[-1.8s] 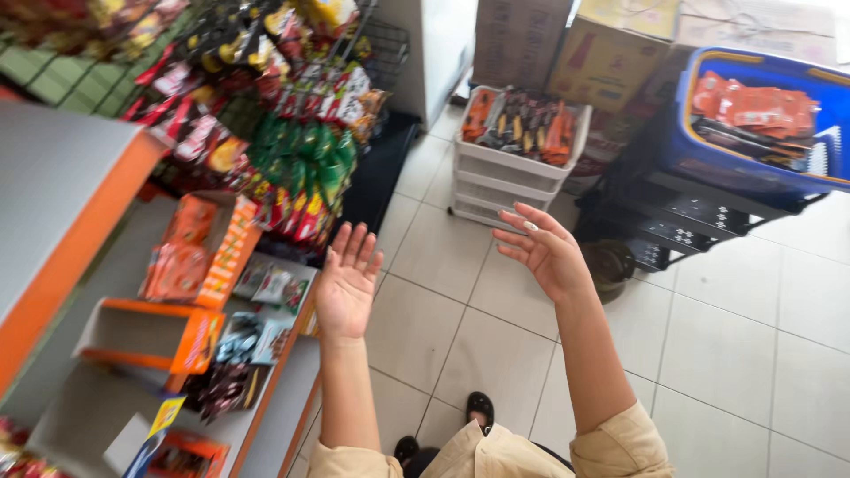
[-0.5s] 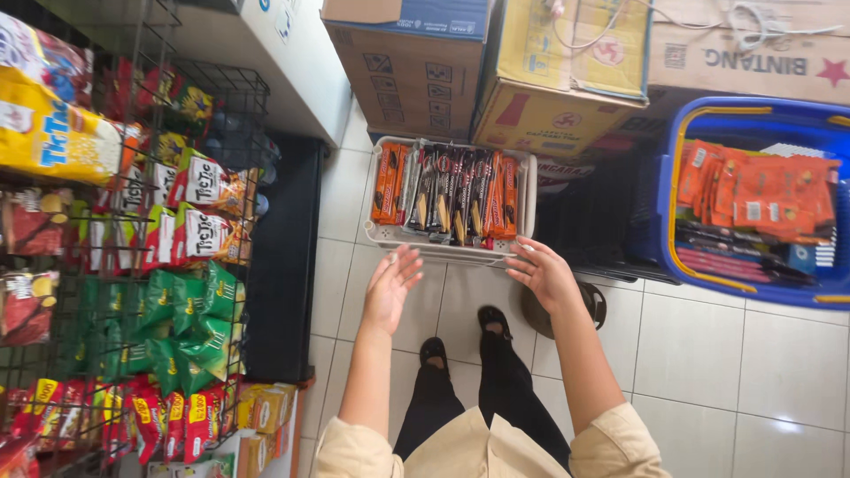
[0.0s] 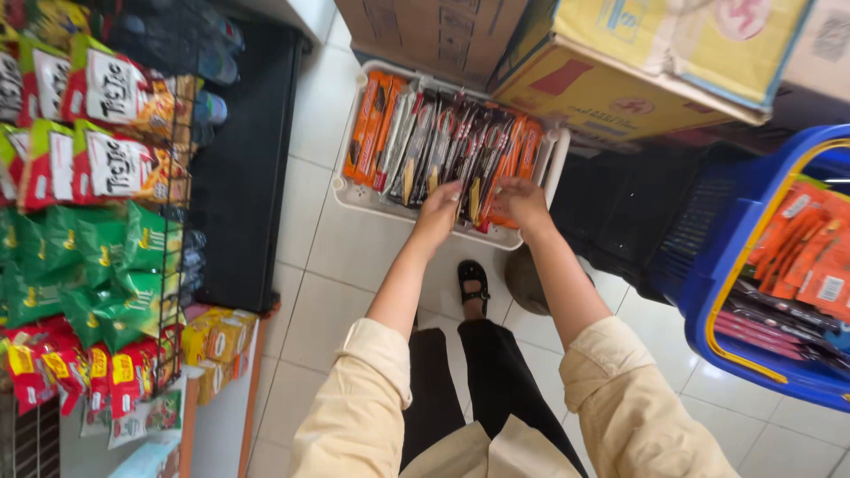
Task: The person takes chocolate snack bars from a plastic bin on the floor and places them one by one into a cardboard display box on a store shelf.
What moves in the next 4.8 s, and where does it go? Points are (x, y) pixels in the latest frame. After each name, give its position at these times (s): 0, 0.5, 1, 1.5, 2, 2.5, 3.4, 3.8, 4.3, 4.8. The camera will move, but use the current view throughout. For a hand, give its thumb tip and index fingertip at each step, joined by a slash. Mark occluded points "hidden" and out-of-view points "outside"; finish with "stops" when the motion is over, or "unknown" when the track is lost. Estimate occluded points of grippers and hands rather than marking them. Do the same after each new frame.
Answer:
dark brown chocolate wafer bar: (489, 166) (491, 152) (491, 149) (507, 167) (328, 234) outside hidden hidden hidden hidden
left hand: (456, 197)/(458, 181) (472, 201)/(473, 175) (470, 206)/(471, 176) (493, 216)/(486, 194) (386, 293)/(356, 262) outside outside unknown
right hand: (500, 196)/(501, 180) (480, 179)/(489, 176) (480, 175)/(486, 174) (512, 192)/(512, 189) (347, 277)/(352, 258) outside unknown

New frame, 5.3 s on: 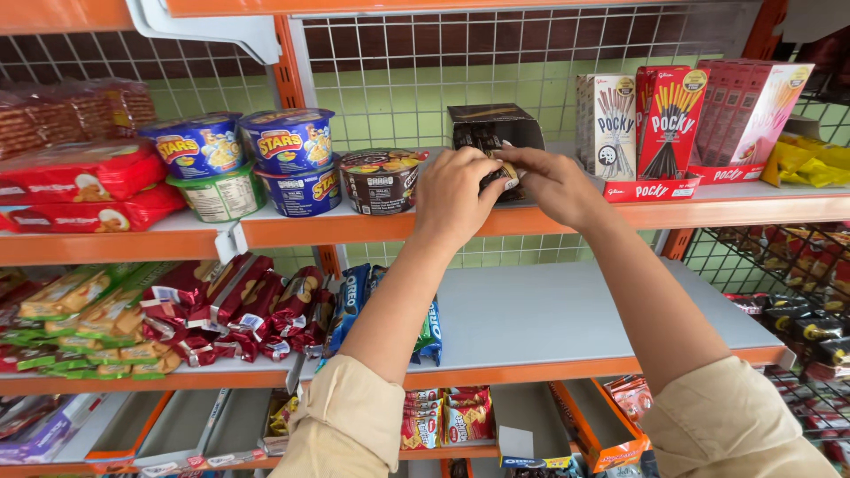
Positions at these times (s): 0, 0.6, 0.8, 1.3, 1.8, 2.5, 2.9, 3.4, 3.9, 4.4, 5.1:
left hand: (505, 184)/(500, 167) (514, 207)/(499, 154) (523, 213)/(500, 139) (651, 320)/(639, 267) outside outside outside outside outside outside outside
right hand: (528, 172)/(500, 157) (509, 153)/(492, 148) (549, 155)/(528, 147) (771, 317)/(756, 279) outside outside outside outside outside outside outside

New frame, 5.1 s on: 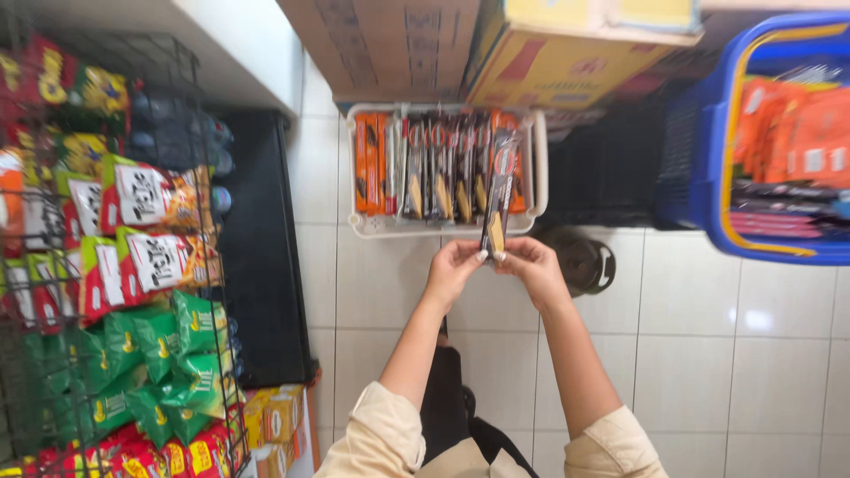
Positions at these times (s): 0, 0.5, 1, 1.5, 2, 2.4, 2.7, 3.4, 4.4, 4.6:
dark brown chocolate wafer bar: (499, 193) (528, 88) (433, 174) hidden hidden hidden hidden hidden hidden hidden
left hand: (487, 254)/(479, 239) (509, 197)/(494, 151) (485, 344)/(407, 290) outside outside unknown
right hand: (495, 258)/(499, 243) (525, 210)/(531, 178) (573, 452)/(546, 359) outside outside unknown

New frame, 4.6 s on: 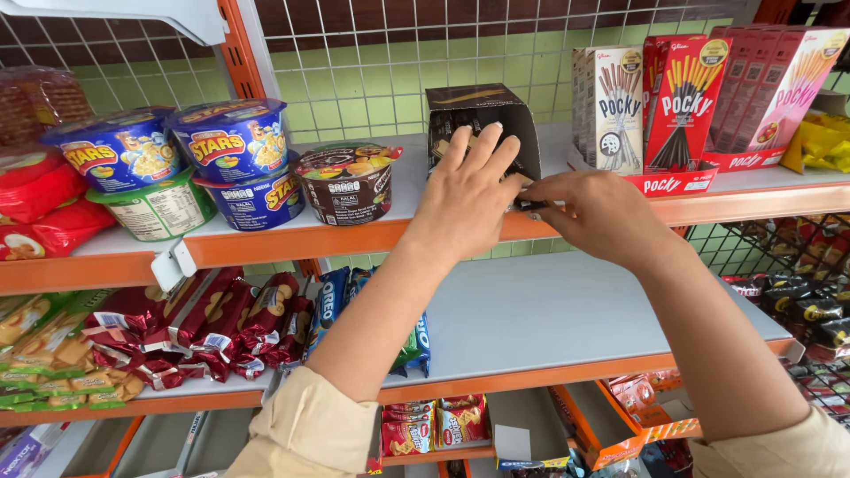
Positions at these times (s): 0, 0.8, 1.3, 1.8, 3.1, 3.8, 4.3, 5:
left hand: (499, 202)/(508, 189) (494, 209)/(499, 178) (609, 450)/(620, 435) outside outside outside outside outside
right hand: (540, 212)/(527, 199) (618, 201)/(588, 181) (720, 471)/(701, 449) outside outside outside outside outside

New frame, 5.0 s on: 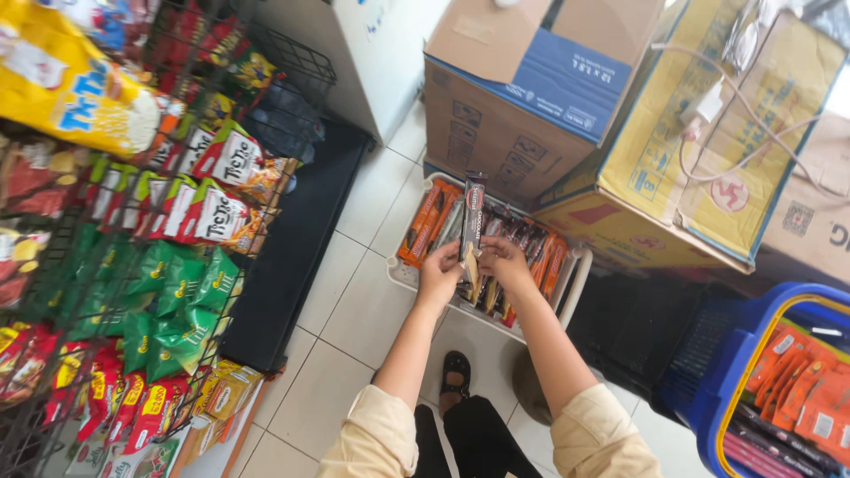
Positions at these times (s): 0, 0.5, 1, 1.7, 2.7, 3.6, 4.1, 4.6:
dark brown chocolate wafer bar: (471, 235) (359, 245) outside outside hidden hidden hidden hidden
left hand: (468, 263)/(460, 239) (377, 295)/(352, 260) outside outside unknown
right hand: (477, 256)/(478, 239) (378, 284)/(373, 255) outside/(110, 464) outside unknown

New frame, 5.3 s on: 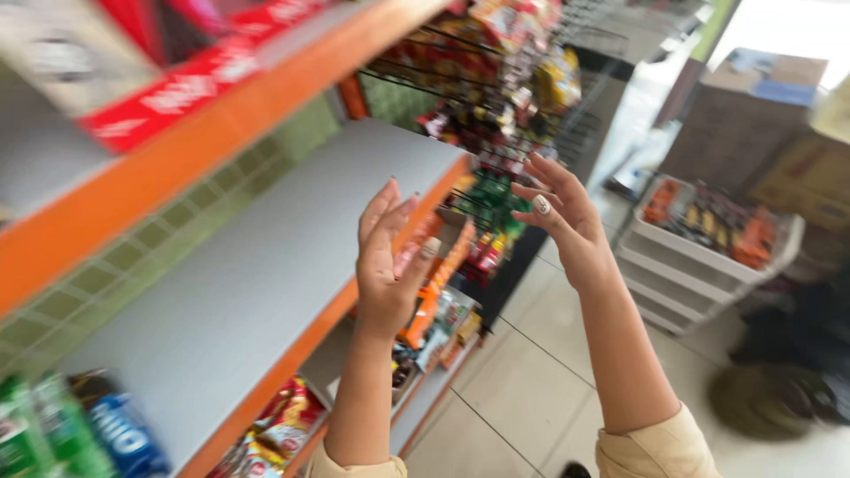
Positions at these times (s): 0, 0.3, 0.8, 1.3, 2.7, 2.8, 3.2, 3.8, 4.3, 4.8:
dark brown chocolate wafer bar: hidden hidden hidden hidden (712, 211) (712, 211) (697, 226) (707, 226) (682, 179) (640, 182)
left hand: (433, 245)/(415, 205) (505, 244)/(505, 215) (596, 248)/(598, 232) (658, 217)/(661, 208) (704, 207)/(699, 213) (705, 213)/(695, 219) (698, 234)/(684, 235) (703, 240)/(694, 233) (683, 202)/(670, 192) (653, 209)/(629, 197)
right hand: (538, 202)/(536, 161) (668, 240)/(655, 213) (761, 273)/(757, 252) (815, 266)/(811, 253) (730, 217)/(724, 221) (721, 221)/(716, 225) (704, 231)/(703, 239) (708, 232)/(705, 232) (684, 184)/(679, 184) (649, 191)/(641, 189)

